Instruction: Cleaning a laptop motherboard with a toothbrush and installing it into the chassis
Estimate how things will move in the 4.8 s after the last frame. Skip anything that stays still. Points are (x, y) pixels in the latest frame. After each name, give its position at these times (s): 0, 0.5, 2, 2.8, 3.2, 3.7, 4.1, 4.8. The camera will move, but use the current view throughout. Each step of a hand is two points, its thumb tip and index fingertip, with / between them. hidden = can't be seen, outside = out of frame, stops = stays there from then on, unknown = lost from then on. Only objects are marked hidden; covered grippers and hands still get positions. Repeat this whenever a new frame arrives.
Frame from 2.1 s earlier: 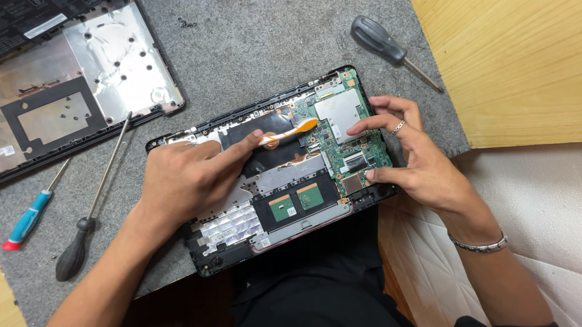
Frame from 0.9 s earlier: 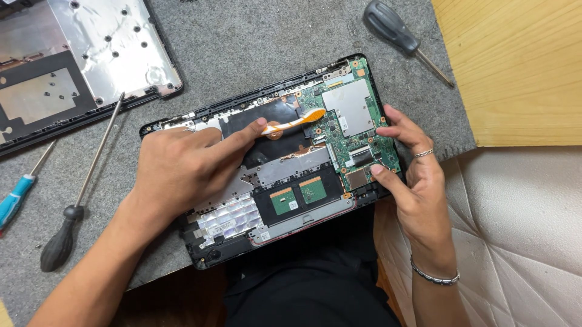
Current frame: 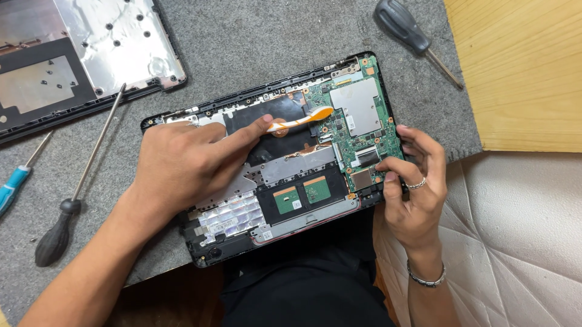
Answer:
orange and white toothbrush: (283, 125) (283, 125) (285, 125) (284, 125) (284, 125) (272, 108) (283, 150) (306, 191)
left hand: (245, 142)/(268, 118) (245, 142)/(268, 118) (244, 141)/(268, 119) (245, 140)/(268, 120) (244, 141)/(268, 119) (229, 124)/(242, 106) (240, 154)/(278, 144) (260, 175)/(292, 171)
right hand: (395, 170)/(380, 165) (396, 169)/(380, 170) (401, 177)/(382, 167) (401, 174)/(382, 168) (400, 175)/(380, 169) (400, 161)/(394, 154) (396, 120)/(393, 110) (394, 122)/(389, 114)

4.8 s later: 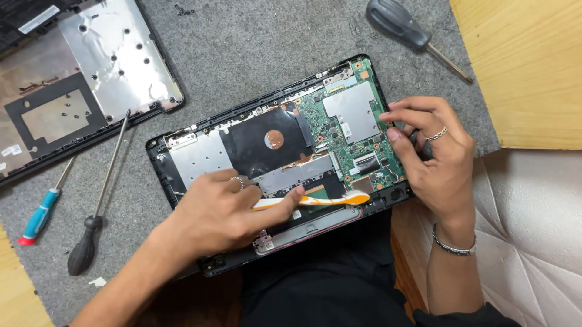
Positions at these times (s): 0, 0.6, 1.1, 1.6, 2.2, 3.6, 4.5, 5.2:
orange and white toothbrush: (307, 200) (270, 146) (251, 135) (173, 120) (240, 90) stops
long black-handled screwdriver: (100, 200) (100, 200) (100, 200) (100, 200) (113, 159) (107, 177) outside outside
left hand: (258, 187)/(288, 183) (239, 159)/(254, 141) (225, 146)/(228, 130) (169, 142)/(162, 109) (131, 177)/(128, 163) (75, 226)/(53, 225) outside outside
right hand: (392, 126)/(385, 119) (405, 129)/(399, 117) (395, 139)/(394, 119) (396, 143)/(390, 125) (397, 136)/(394, 118) (389, 128)/(391, 104) (394, 122)/(391, 104) (397, 119)/(392, 106)

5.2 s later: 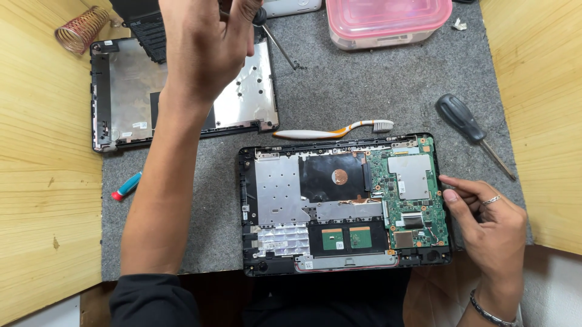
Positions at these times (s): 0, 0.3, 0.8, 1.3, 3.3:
long black-handled screwdriver: (266, 30) (273, 34) (284, 40) (267, 25) (248, 23)
right hand: (448, 192)/(446, 179) (449, 189)/(447, 179) (418, 154)/(413, 141) (311, 98)/(313, 84) (338, 130)/(337, 125)

